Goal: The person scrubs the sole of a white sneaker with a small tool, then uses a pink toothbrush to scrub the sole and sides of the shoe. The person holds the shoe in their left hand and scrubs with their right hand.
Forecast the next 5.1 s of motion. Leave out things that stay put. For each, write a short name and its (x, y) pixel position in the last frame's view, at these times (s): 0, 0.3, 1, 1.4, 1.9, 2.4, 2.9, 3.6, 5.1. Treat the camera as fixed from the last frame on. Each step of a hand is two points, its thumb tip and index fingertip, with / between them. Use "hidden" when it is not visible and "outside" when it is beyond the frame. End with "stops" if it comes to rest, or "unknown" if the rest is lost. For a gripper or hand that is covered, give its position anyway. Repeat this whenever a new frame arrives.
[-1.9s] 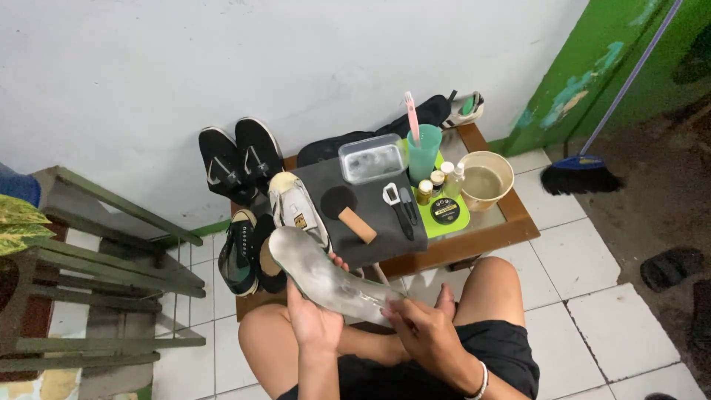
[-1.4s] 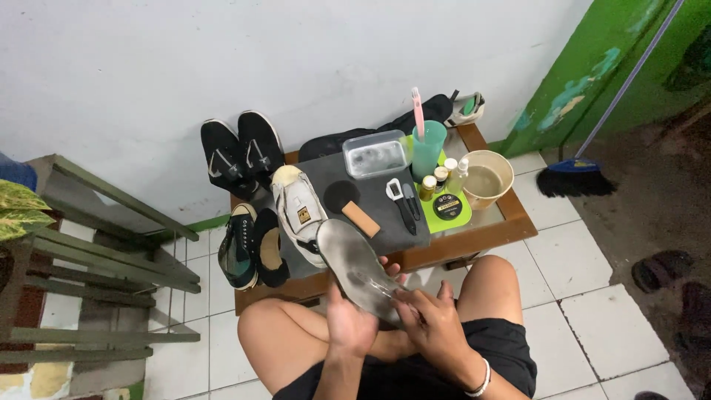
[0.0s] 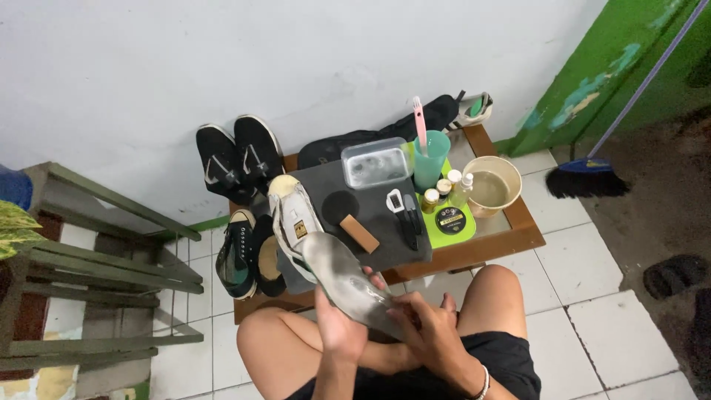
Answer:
grey shoe insole: (349, 289) (341, 286) (355, 282) (347, 282) (347, 282) (345, 282) (353, 283) (368, 284) (353, 278)
clear toothbrush: (383, 300) (388, 302) (399, 295) (392, 297) (395, 294) (394, 295) (397, 293) (394, 293) (391, 286)
left hand: (324, 278)/(362, 269) (318, 277)/(346, 262) (332, 274)/(360, 260) (320, 270)/(352, 256) (321, 270)/(352, 257) (320, 272)/(348, 256) (326, 274)/(361, 261) (345, 277)/(381, 270) (331, 275)/(365, 256)
right hand: (394, 315)/(394, 306) (401, 311)/(401, 303) (399, 308)/(401, 293) (399, 307)/(401, 292) (402, 306)/(402, 292) (400, 304)/(403, 292) (400, 305)/(402, 294) (400, 304)/(402, 289) (396, 300)/(396, 281)

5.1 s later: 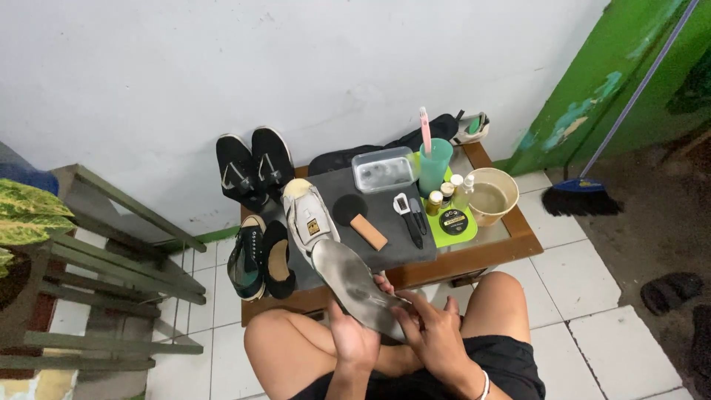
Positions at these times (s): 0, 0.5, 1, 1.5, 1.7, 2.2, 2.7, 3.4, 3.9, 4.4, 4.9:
grey shoe insole: (357, 291) (375, 291) (367, 290) (369, 288) (357, 285) (359, 290) (364, 291) (378, 291) (383, 295) (385, 301) (378, 297)
left hand: (335, 288)/(368, 271) (356, 289)/(391, 282) (346, 286)/(380, 275) (348, 282)/(378, 269) (335, 276)/(365, 265) (337, 283)/(369, 268) (341, 284)/(373, 273) (356, 284)/(389, 277) (358, 285)/(390, 274) (361, 292)/(394, 285) (354, 286)/(393, 283)
right hand: (397, 314)/(397, 295) (403, 313)/(407, 296) (400, 310)/(402, 292) (402, 308)/(403, 288) (403, 308)/(405, 286) (402, 313)/(405, 293) (402, 311)/(406, 291) (406, 307)/(406, 288) (407, 309)/(408, 289) (406, 306)/(410, 286) (408, 303)/(410, 287)

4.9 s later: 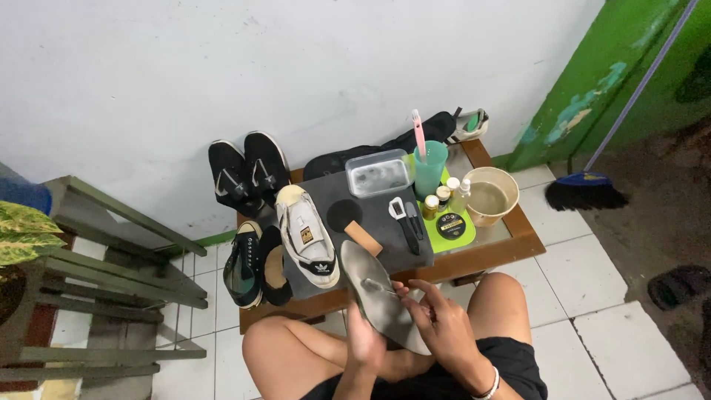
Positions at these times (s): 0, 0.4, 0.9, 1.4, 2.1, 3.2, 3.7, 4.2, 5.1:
grey shoe insole: (378, 298) (369, 294) (353, 297) (368, 298) (351, 310) (346, 311) (350, 302) (357, 284) (361, 269)
clear toothbrush: (398, 296) (397, 301) (457, 318) (508, 343) (449, 282) (394, 200) (397, 209) (390, 214) (376, 267)
left hand: (353, 287)/(393, 283) (342, 286)/(377, 271) (328, 288)/(355, 272) (341, 283)/(371, 272) (322, 298)/(350, 280) (306, 298)/(344, 283) (312, 288)/(345, 274) (319, 265)/(350, 252) (326, 257)/(356, 245)
right hand: (408, 304)/(410, 288) (410, 312)/(410, 292) (469, 336)/(466, 325) (488, 369)/(510, 356) (449, 307)/(457, 285) (406, 208)/(402, 207) (408, 213)/(406, 213) (399, 216)/(395, 224) (381, 275)/(374, 275)

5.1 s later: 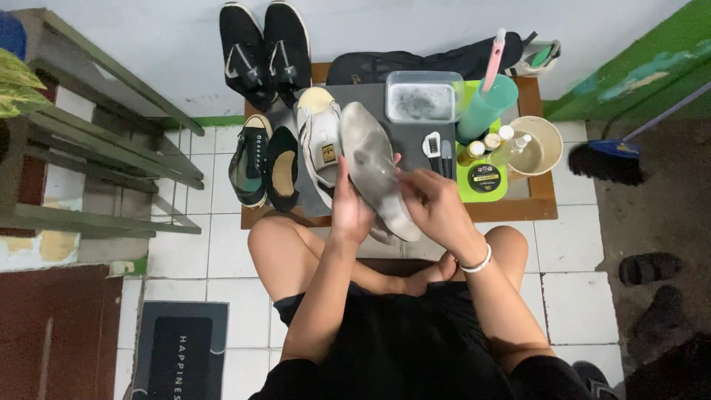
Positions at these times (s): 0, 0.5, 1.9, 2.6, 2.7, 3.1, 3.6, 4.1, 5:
grey shoe insole: (375, 172) (375, 174) (364, 188) (349, 206) (350, 208) (357, 209) (356, 210) (357, 210) (362, 213)
clear toothbrush: (398, 174) (400, 175) (394, 193) (418, 136) (416, 136) (416, 138) (411, 135) (415, 140) (415, 140)
pink long-handled brush: (491, 69) (491, 69) (491, 69) (491, 69) (491, 69) (491, 69) (491, 69) (496, 65) (524, 83)
left hand: (339, 150)/(374, 143) (336, 153)/(373, 142) (323, 170)/(352, 162) (314, 187)/(340, 173) (315, 189)/(339, 175) (323, 187)/(347, 176) (322, 186)/(348, 176) (320, 193)/(358, 172) (332, 194)/(364, 176)
right hand: (403, 184)/(394, 183) (414, 192)/(408, 186) (404, 209)/(397, 202) (419, 153)/(422, 138) (416, 162)/(422, 142) (411, 170)/(420, 151) (411, 161)/(417, 143) (499, 62)/(496, 32) (548, 63)/(550, 68)

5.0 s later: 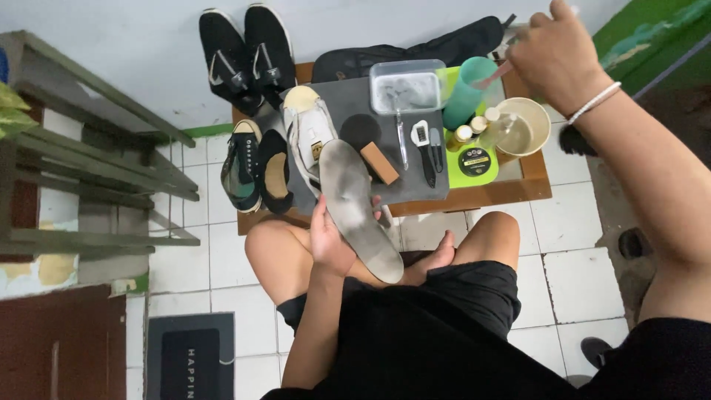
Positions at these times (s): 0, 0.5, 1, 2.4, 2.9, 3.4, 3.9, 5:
grey shoe insole: (355, 212) (359, 208) (356, 210) (364, 206) (373, 183) (373, 177) (363, 168) (356, 166)
pink long-handled brush: (502, 71) (506, 75) (497, 88) (497, 91) (400, 148) (382, 156) (374, 146) (371, 175)
left hand: (325, 196)/(355, 176) (327, 191)/(360, 170) (325, 190)/(356, 174) (335, 184)/(364, 167) (342, 155)/(372, 150) (337, 141)/(364, 137) (326, 142)/(345, 141) (314, 144)/(335, 138)
right hand: (526, 50)/(529, 54) (555, 79)/(539, 67) (535, 104)/(524, 91) (532, 120)/(521, 100) (433, 176)/(426, 171) (406, 187)/(401, 167) (400, 180)/(390, 157) (399, 204)/(383, 181)

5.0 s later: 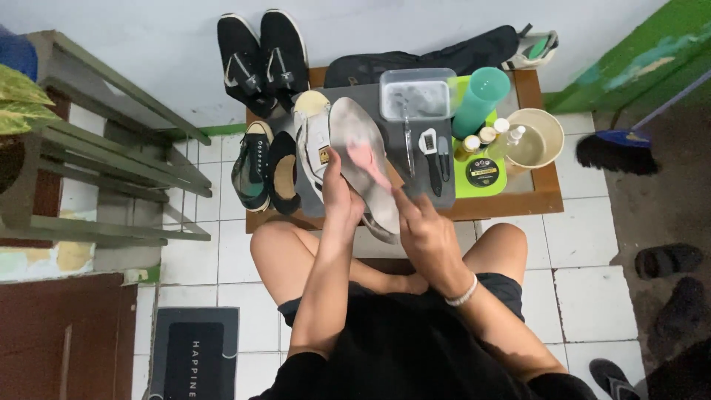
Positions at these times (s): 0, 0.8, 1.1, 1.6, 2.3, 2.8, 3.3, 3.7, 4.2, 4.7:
grey shoe insole: (366, 169) (371, 172) (379, 175) (372, 172) (367, 176) (371, 174) (367, 184) (371, 186) (375, 185) (377, 184)
pink long-handled brush: (380, 179) (379, 154) (388, 160) (383, 154) (380, 184) (387, 158) (438, 108) (435, 110) (437, 110) (434, 116)
left hand: (325, 146)/(346, 140) (337, 149)/(349, 145) (349, 154)/(354, 152) (339, 152)/(343, 149) (332, 151)/(334, 149) (338, 142)/(335, 143) (321, 152)/(349, 142) (331, 157)/(365, 144) (334, 153)/(368, 142) (336, 153)/(370, 139)
right hand: (406, 209)/(391, 186) (404, 187)/(392, 167) (417, 195)/(403, 170) (407, 189)/(396, 166) (406, 216)/(398, 197) (413, 189)/(405, 169) (446, 133)/(444, 116) (444, 129)/(441, 117) (447, 129)/(442, 117) (443, 137)/(440, 122)

